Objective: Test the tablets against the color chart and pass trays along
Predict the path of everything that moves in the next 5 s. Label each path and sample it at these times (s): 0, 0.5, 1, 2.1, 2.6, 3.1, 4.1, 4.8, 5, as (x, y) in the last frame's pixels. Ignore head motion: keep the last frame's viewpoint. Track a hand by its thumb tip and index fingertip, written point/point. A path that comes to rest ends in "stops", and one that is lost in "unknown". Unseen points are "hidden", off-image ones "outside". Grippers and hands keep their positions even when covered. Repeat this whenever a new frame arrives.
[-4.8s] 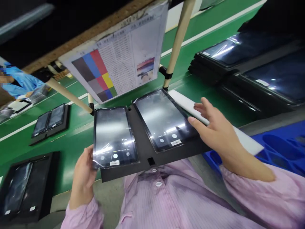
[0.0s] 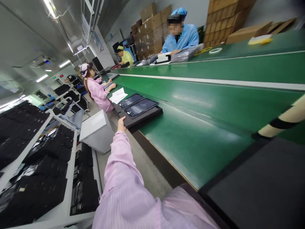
black tablet: hidden hidden outside outside outside (242, 178) (215, 163) stops
left hand: (124, 112)/(124, 113) (132, 116)/(130, 113) unknown

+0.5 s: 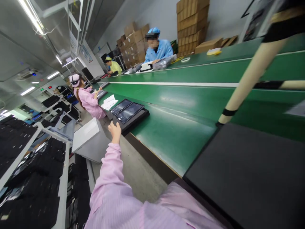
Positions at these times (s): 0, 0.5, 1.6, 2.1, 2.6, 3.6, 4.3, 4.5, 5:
black tablet: hidden outside outside (296, 203) (216, 162) (195, 152) stops
left hand: (122, 118)/(119, 117) outside/(283, 175) (262, 190)/(261, 165) (278, 193)/(261, 163) (228, 150)/(222, 140) unknown

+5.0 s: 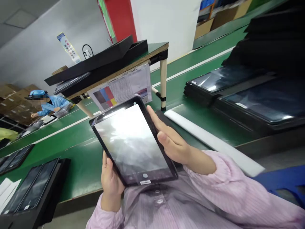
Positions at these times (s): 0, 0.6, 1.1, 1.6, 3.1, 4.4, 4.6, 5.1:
black tablet: (112, 158) (112, 158) (112, 158) (112, 158) (115, 150) (135, 124) (133, 124) (134, 121)
black tablet: (133, 143) (156, 138) (153, 173) stops
left hand: (108, 156)/(106, 146) (136, 147)/(128, 134) (110, 152)/(112, 146) (115, 151)/(115, 146) (95, 159)/(97, 154) (127, 165)/(109, 150) (131, 166)/(107, 151) (135, 165)/(107, 153)
right hand: (156, 134)/(147, 108) (167, 114)/(164, 107) (157, 138)/(148, 133) (171, 135)/(165, 136) (166, 138)/(163, 138) unknown

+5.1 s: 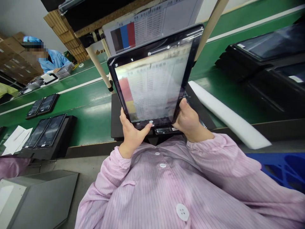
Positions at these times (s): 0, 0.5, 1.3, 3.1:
black tablet: (153, 81) (155, 81) (140, 104) (132, 115)
left hand: (150, 123)/(122, 108) (152, 123)/(123, 108) (115, 112)/(116, 104) (119, 118)/(111, 109)
right hand: (180, 96)/(162, 97) (182, 96)/(164, 95) (161, 90)/(169, 51) (200, 103)/(199, 94)

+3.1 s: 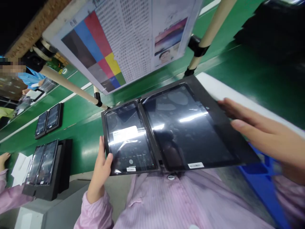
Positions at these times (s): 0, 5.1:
black foam tray: (49, 122) (76, 118)
black tablet: (42, 123) (64, 117)
black tablet: (54, 116) (83, 116)
left hand: (112, 150)/(102, 135) (76, 134)/(78, 131)

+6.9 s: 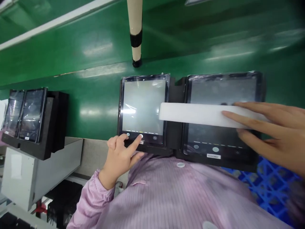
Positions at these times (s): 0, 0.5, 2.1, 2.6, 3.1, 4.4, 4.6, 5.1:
white foam strip: (234, 116) hidden hidden outside stops
black foam tray: (177, 124) (177, 124) (208, 110) (191, 106) (198, 108) outside stops
black tablet: (144, 110) (144, 110) (169, 104) (158, 102) (160, 102) hidden outside hidden
black tablet: (222, 118) (222, 118) (278, 106) (250, 103) (248, 106) hidden hidden hidden
left hand: (141, 153)/(140, 138) (159, 161)/(160, 149) (165, 153)/(151, 123) (180, 149)/(184, 136) (147, 133)/(126, 107) unknown

